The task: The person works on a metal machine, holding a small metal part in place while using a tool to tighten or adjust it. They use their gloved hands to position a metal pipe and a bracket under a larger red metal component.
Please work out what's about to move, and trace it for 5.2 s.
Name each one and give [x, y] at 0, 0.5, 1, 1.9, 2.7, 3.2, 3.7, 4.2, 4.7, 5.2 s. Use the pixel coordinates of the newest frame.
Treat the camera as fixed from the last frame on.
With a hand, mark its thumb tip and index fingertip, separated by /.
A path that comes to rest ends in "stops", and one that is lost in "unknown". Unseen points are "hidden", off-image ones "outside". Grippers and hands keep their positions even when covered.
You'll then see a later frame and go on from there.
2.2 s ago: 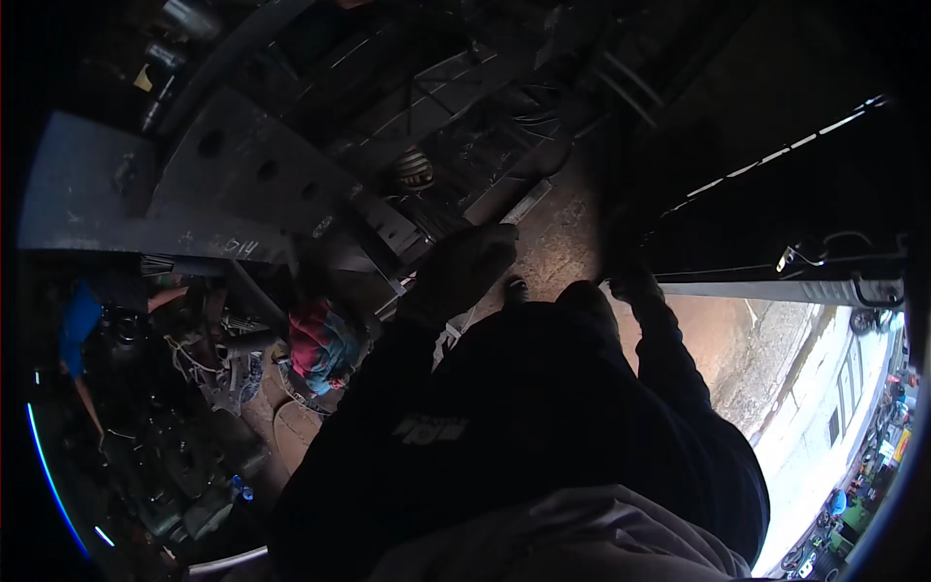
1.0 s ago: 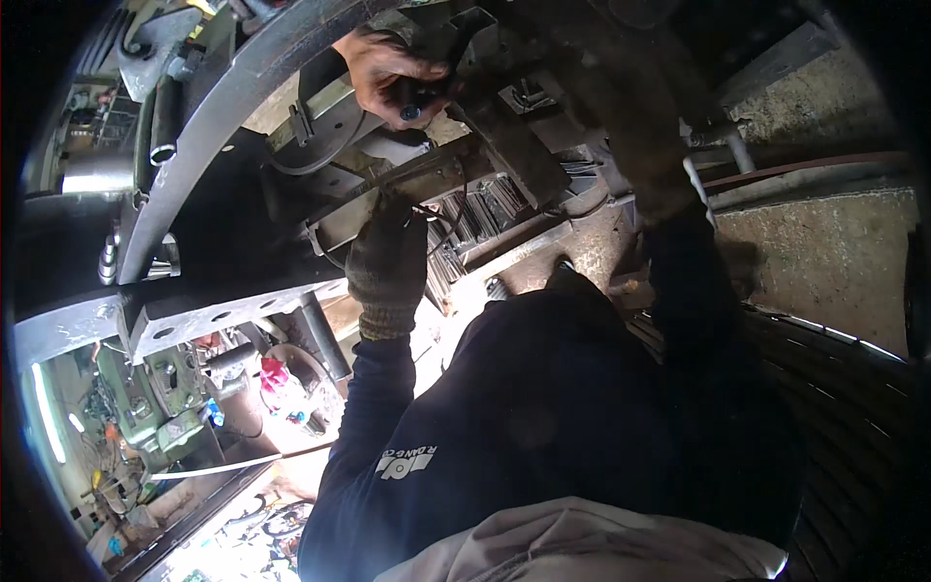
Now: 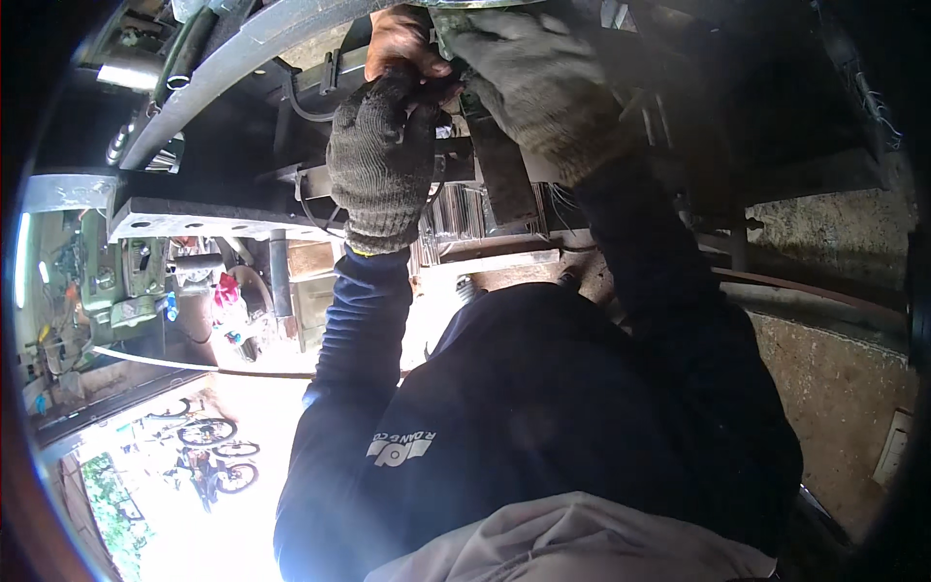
left hand: [431, 106]/[410, 73] [460, 173]/[446, 148] [418, 133]/[374, 101] [468, 164]/[454, 138] [473, 152]/[473, 132] [472, 155]/[465, 129] [459, 149]/[458, 120] [505, 64]/[478, 21] [489, 61]/[470, 43] [460, 84]/[429, 38]
right hand: [532, 29]/[494, 1] [589, 118]/[598, 94] [476, 99]/[462, 50] [469, 95]/[461, 29] [460, 111]/[462, 59] [458, 119]/[449, 75] [514, 90]/[520, 56] [524, 57]/[502, 5] [512, 59]/[502, 11] [574, 53]/[578, 29]

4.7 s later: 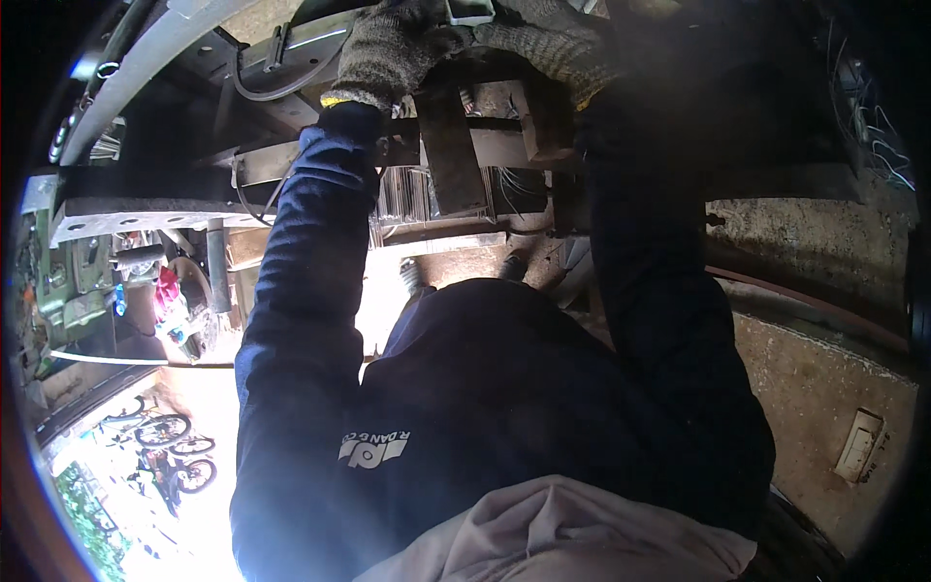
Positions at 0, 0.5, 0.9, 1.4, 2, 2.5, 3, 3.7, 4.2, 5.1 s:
left hand: [448, 36]/[431, 17] [414, 59]/[386, 9] [434, 97]/[413, 49] [426, 89]/[408, 51] [410, 80]/[401, 59] [404, 81]/[401, 66] [413, 80]/[411, 65] stops
right hand: [474, 35]/outside [542, 33]/[550, 9] [560, 73]/[572, 58] [555, 67]/[573, 48] [585, 101]/[597, 75] [598, 117]/[603, 89] [602, 126]/[605, 96] [587, 128]/[594, 101] stops

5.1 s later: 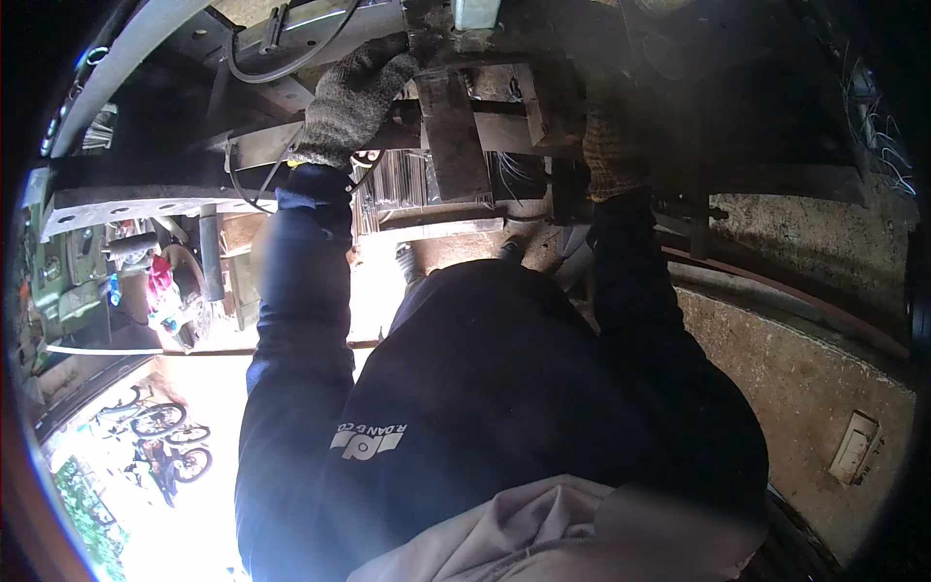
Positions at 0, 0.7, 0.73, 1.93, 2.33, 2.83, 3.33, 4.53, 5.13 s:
right hand: [597, 116]/[605, 89] [588, 94]/[586, 60] [589, 94]/[586, 60] [592, 85]/[583, 59] [583, 84]/[581, 58] [496, 28]/outside [482, 25]/outside [585, 78]/[572, 48] [579, 90]/[577, 60]

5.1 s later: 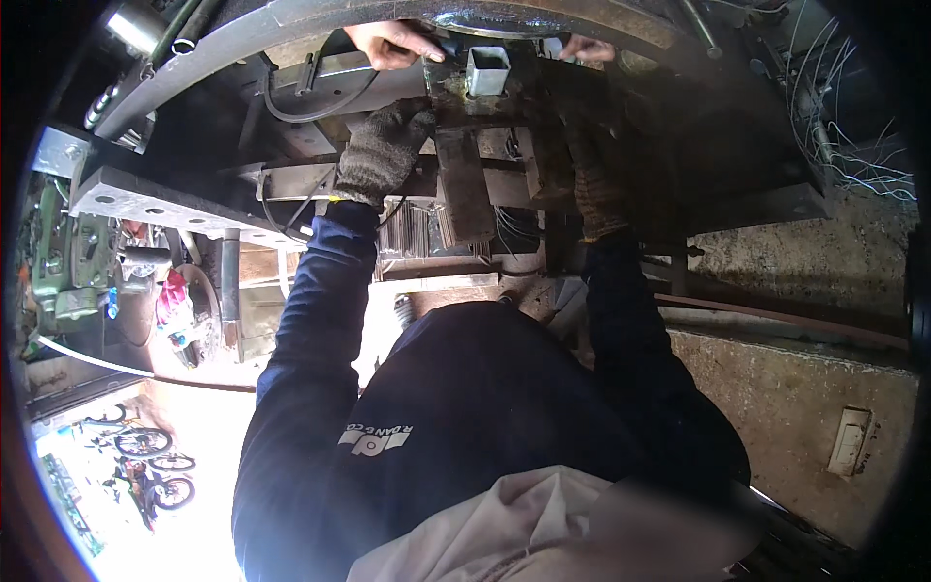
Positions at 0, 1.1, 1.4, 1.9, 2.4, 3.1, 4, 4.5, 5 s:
dark metal rod handle: hidden [411, 123] [399, 112] [419, 75] [408, 76] [420, 84] [413, 92] stops
shiny metal rod handle: hidden [552, 133] [579, 120] [573, 92] hidden hidden hidden hidden hidden
left hand: [427, 116]/[425, 105] [393, 122]/[413, 106] [393, 116]/[400, 86] [400, 96]/[400, 73] [411, 88]/[406, 68] [422, 97]/[413, 69] [423, 104]/[418, 79] stops
right hand: [570, 150]/[568, 123] [572, 103]/[570, 81] [580, 109]/[578, 85] [579, 91]/[576, 67] [569, 91]/[562, 68] [555, 101]/[553, 70] stops

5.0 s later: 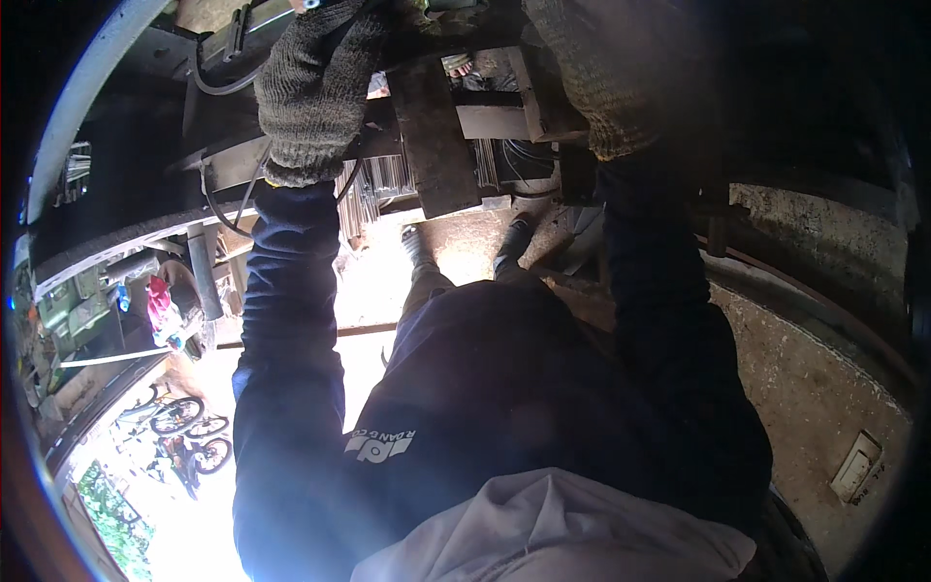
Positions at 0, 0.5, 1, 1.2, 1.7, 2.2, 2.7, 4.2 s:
dark metal rod handle: [346, 26] [347, 25] [354, 20] [356, 19] [361, 17] [368, 12] [374, 9] [382, 5]

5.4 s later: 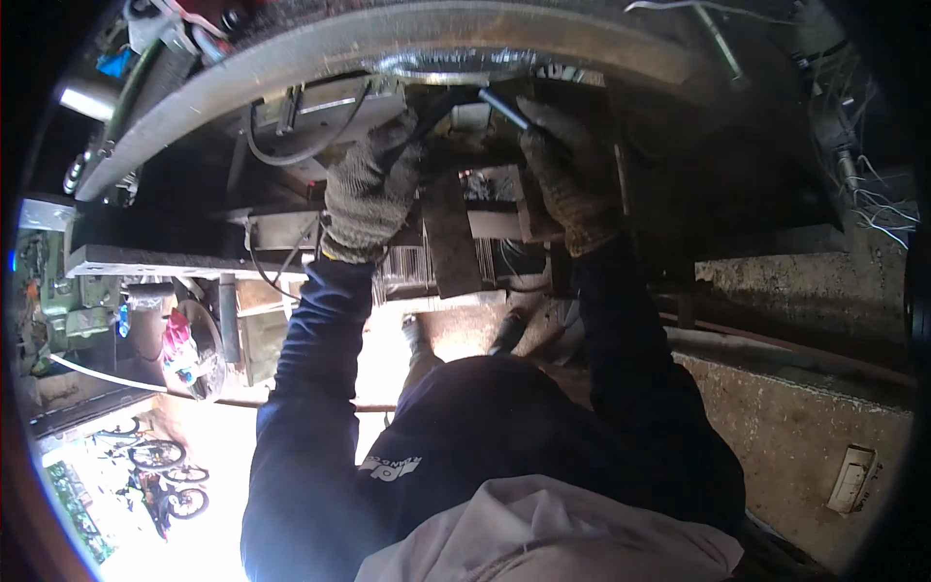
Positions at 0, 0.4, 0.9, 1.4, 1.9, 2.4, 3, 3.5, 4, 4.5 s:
right hand: [526, 141]/[528, 109] [527, 137]/[528, 106] [528, 137]/[526, 110] [529, 138]/[528, 109] [525, 137]/[527, 107] [525, 139]/[527, 109] [527, 125]/[524, 84] [538, 132]/[534, 102] stops

